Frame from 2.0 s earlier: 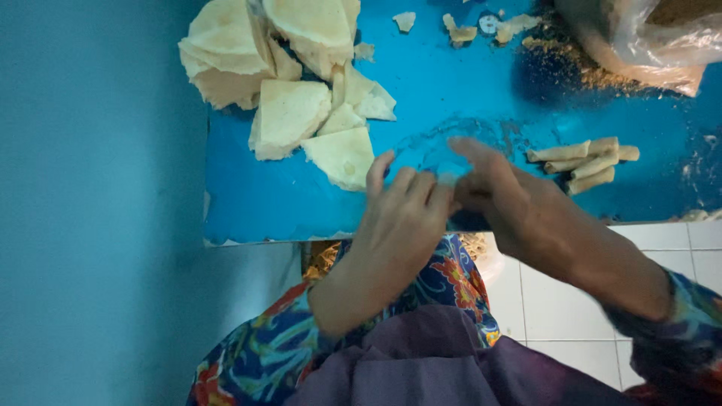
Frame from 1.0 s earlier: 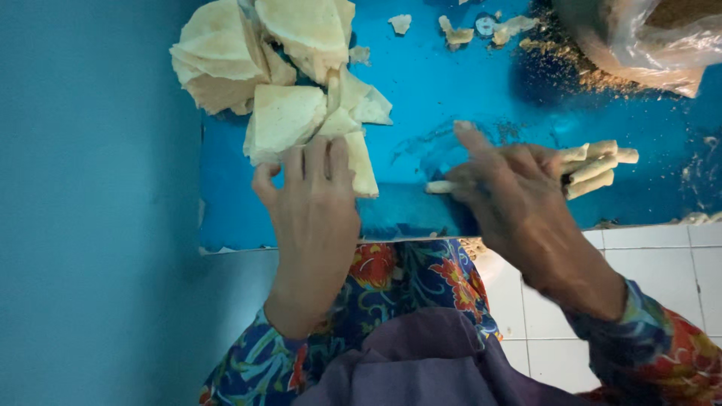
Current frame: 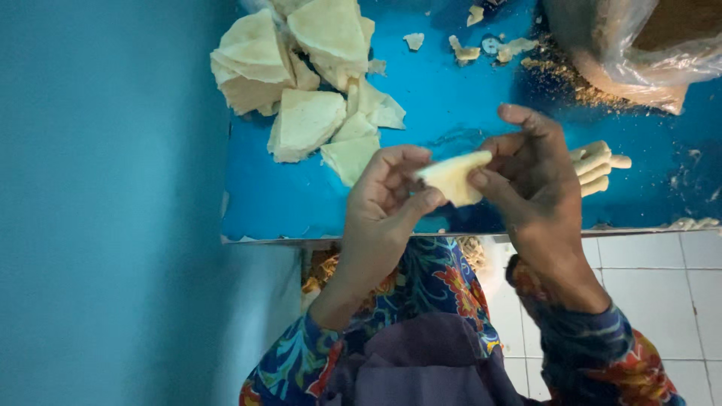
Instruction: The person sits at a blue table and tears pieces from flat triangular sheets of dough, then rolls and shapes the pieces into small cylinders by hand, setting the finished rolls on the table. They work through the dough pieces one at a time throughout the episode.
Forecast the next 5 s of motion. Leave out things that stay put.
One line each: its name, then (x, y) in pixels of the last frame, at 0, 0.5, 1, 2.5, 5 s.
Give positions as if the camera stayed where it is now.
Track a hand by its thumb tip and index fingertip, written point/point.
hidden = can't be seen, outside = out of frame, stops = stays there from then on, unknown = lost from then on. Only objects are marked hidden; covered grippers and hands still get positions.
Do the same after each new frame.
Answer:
thin dough wrapper: (455, 178) (461, 195) (507, 181) (466, 192) (467, 198)
triangular dough wrapper: hidden hidden (418, 190) (349, 176) (349, 176)
left hand: (438, 190)/(426, 155) (451, 184)/(447, 166) (392, 169)/(384, 156) (457, 207)/(448, 198) (449, 239)/(442, 217)
right hand: (473, 175)/(506, 111) (480, 195)/(508, 139) (532, 166)/(527, 130) (492, 208)/(511, 156) (667, 214)/(618, 179)

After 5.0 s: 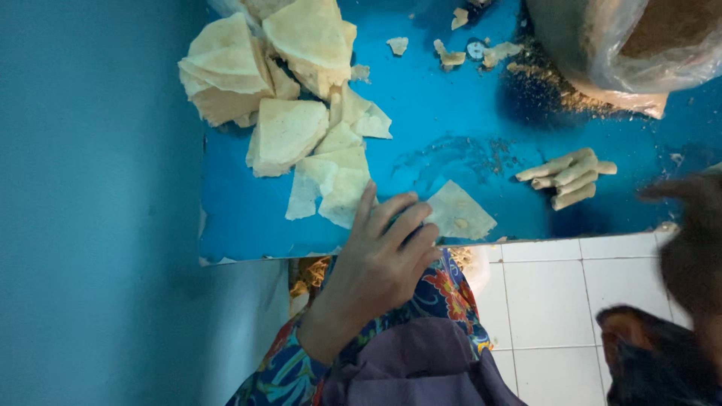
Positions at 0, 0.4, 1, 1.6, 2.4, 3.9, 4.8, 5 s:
thin dough wrapper: (458, 213) (449, 219) (460, 222) (455, 217) (435, 223) (450, 216) stops
left hand: (441, 256)/(433, 234) (436, 251)/(428, 238) (446, 226)/(436, 214) (424, 235)/(429, 229) (429, 252)/(421, 244) (438, 251)/(444, 240) (438, 229)/(445, 223) (442, 218)/(445, 218)
right hand: (656, 224)/(608, 190) (478, 218)/(448, 182) (644, 34)/(657, 16) (591, 40)/(599, 18) (451, 230)/(460, 202) (476, 266)/(474, 208) (473, 232)/(471, 182) (470, 223)/(461, 167)

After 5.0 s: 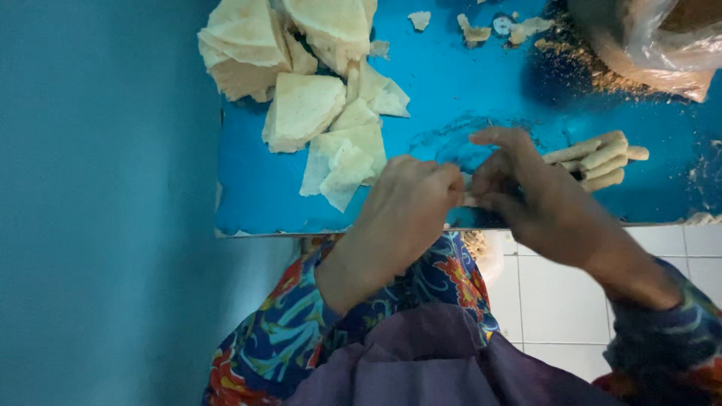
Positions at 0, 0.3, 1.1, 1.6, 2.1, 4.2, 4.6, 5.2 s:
thin dough wrapper: (467, 192) (465, 181) (466, 196) (470, 177) (611, 153) (607, 147) stops
triangular dough wrapper: (346, 175) (346, 175) (346, 175) (345, 171) (343, 166) (492, 188) (480, 195) (478, 198)
left hand: (453, 194)/(456, 194) (446, 203)/(450, 198) (453, 231)/(451, 202) (408, 187)/(379, 144) (346, 175)/(342, 168) (473, 240)/(475, 208) (457, 237)/(456, 212) (450, 240)/(457, 210)
right hand: (482, 199)/(475, 140) (496, 205)/(485, 168) (504, 224)/(490, 196) (517, 203)/(493, 134) (603, 152)/(620, 106) unknown

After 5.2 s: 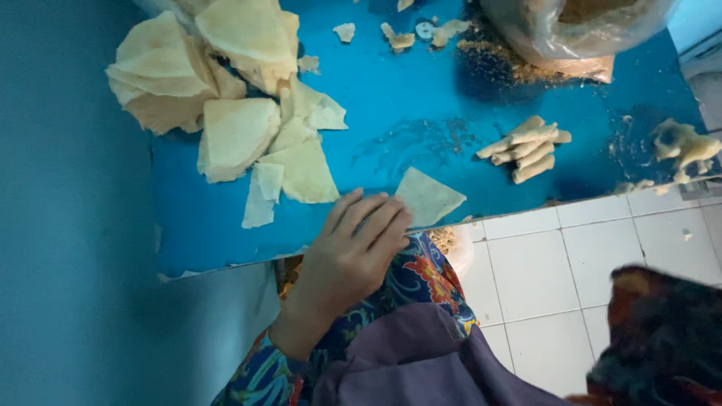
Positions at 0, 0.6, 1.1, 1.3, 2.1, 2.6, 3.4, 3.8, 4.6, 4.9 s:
triangular dough wrapper: (426, 197) (422, 201) (422, 207) (423, 200) (428, 201) (426, 199) (422, 199) (429, 201) (424, 189) (421, 184)
left hand: (407, 242)/(409, 213) (401, 240)/(408, 214) (401, 239)/(409, 214) (400, 241)/(408, 214) (396, 210)/(397, 199) (396, 220)/(404, 211) (398, 220)/(399, 212) (400, 222)/(407, 211) (419, 209)/(417, 206) (413, 204)/(419, 190)

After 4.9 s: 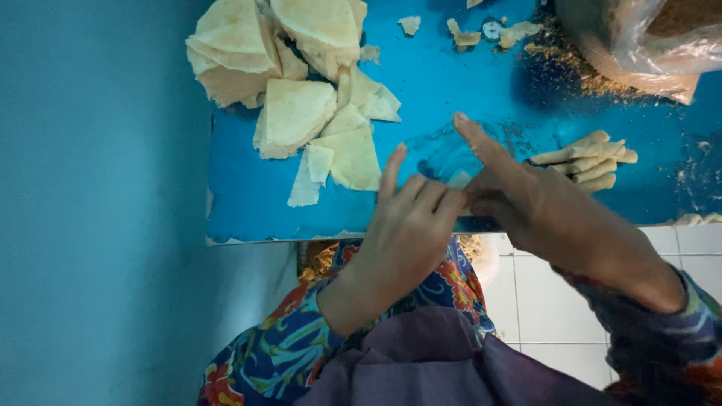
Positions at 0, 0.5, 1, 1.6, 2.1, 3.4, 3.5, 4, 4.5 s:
triangular dough wrapper: (461, 187) (467, 185) (463, 185) (466, 201) (466, 191) (576, 222) (576, 222) hidden hidden
bunch of dough rolls: (589, 160) (589, 160) (589, 160) (589, 160) (589, 160) (589, 160) (589, 160) (581, 179) (573, 181)
left hand: (451, 206)/(459, 193) (452, 199)/(454, 200) (451, 204)/(451, 196) (457, 238)/(454, 194) (415, 193)/(399, 157) (354, 201)/(348, 185) (353, 201)/(347, 184) (397, 201)/(392, 184) (390, 200)/(389, 188)
right hand: (481, 216)/(465, 119) (492, 210)/(483, 144) (485, 207)/(489, 145) (505, 236)/(488, 193) (494, 207)/(497, 150) (645, 193)/(710, 132) (626, 226)/(690, 167) (583, 213)/(578, 137) (586, 208)/(546, 151)

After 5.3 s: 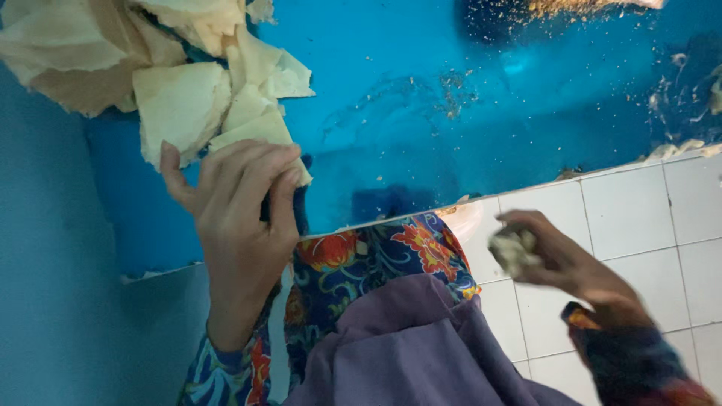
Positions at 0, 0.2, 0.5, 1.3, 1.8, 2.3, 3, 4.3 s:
thin stack of dough triangles: (259, 134) (259, 134) (259, 134) (259, 134) (259, 134) (263, 114) (307, 107) (319, 98)
left hand: (295, 166)/(297, 160) (298, 161)/(298, 158) (297, 156)/(297, 162) (290, 150)/(284, 134) (238, 148)/(228, 97) (228, 131)/(217, 96) (291, 119)/(271, 80) (298, 112)/(320, 112)
right hand: (519, 272)/(509, 219) (476, 207)/(481, 191) (467, 188)/(466, 177) (477, 242)/(487, 221) (458, 190)/(484, 150) (295, 136)/(271, 86) (316, 136)/(311, 33) (333, 126)/(345, 49)

